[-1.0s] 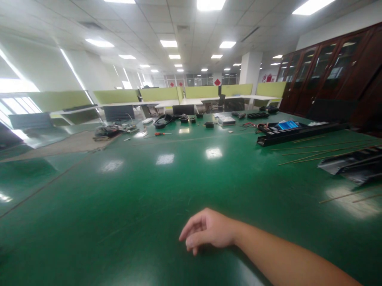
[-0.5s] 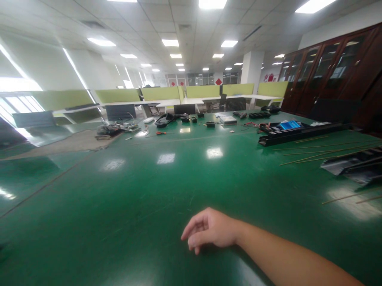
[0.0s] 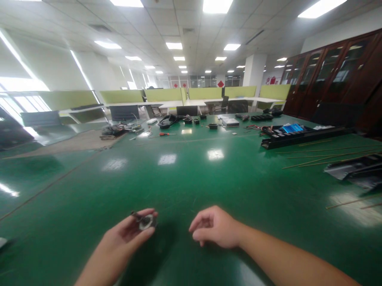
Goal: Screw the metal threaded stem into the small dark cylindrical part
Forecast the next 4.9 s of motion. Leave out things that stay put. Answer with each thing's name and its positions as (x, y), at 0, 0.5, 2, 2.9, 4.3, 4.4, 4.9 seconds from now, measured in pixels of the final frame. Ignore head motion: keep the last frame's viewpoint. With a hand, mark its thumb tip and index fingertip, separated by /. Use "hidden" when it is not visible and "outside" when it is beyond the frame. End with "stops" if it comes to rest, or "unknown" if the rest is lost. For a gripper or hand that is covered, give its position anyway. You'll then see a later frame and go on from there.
dark cylindrical part with metal threaded stem: (145, 221) (191, 208) (195, 214) stops
left hand: (163, 222)/(162, 208) (190, 216)/(193, 199) (194, 219)/(198, 209) (195, 221)/(197, 209) stops
right hand: (193, 237)/(191, 232) (207, 214)/(204, 193) (203, 220)/(198, 212) (201, 219)/(197, 215) stops

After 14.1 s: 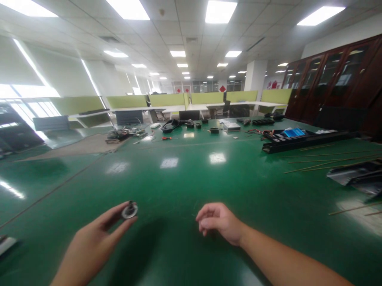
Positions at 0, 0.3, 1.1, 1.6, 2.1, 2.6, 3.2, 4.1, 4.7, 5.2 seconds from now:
dark cylindrical part with metal threaded stem: (130, 211) (189, 201) (197, 214) stops
left hand: (145, 213)/(141, 202) (190, 206)/(192, 198) (195, 219)/(200, 208) (195, 220)/(201, 210) (196, 220)/(202, 210) (197, 220)/(200, 210) (197, 220)/(200, 211) (196, 221)/(199, 210) (196, 220)/(199, 210) (194, 219)/(198, 208)
right hand: (199, 226)/(198, 222) (209, 213)/(206, 197) (207, 220)/(202, 210) (204, 220)/(201, 212) (202, 220)/(199, 214) (201, 218)/(200, 216) (202, 218)/(200, 216) (202, 218)/(202, 217) (203, 217)/(204, 216) (204, 216)/(205, 215)

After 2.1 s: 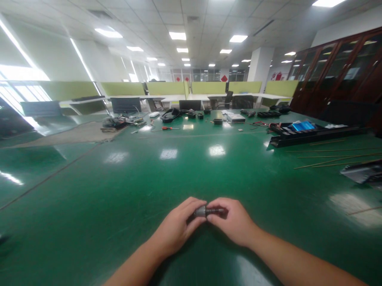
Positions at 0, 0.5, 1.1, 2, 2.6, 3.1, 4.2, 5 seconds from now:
dark cylindrical part with metal threaded stem: (205, 211) (205, 210) (205, 211) (205, 211) (204, 210) (204, 209) (200, 207) (198, 206)
left hand: (203, 218)/(209, 206) (204, 218)/(207, 207) (204, 218)/(207, 208) (203, 219)/(206, 207) (203, 218)/(206, 206) (201, 216)/(205, 205) (198, 213)/(201, 203) (196, 212)/(199, 202)
right hand: (210, 218)/(205, 211) (209, 216)/(206, 213) (209, 215)/(207, 213) (209, 216)/(209, 214) (210, 214)/(211, 213) (211, 213)/(212, 212) (212, 211)/(212, 210) (213, 210)/(214, 208)

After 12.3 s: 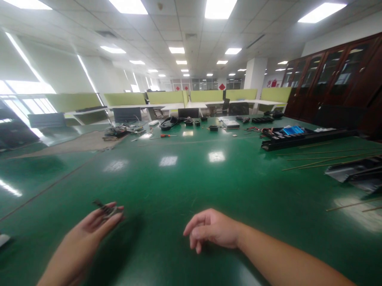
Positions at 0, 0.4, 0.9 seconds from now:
dark cylindrical part with metal threaded stem: (107, 211) (185, 207) (191, 216)
left hand: (125, 208)/(118, 206) (189, 212)/(192, 202) (190, 222)/(195, 212)
right hand: (191, 240)/(185, 238) (207, 208)/(206, 192) (205, 222)/(199, 211)

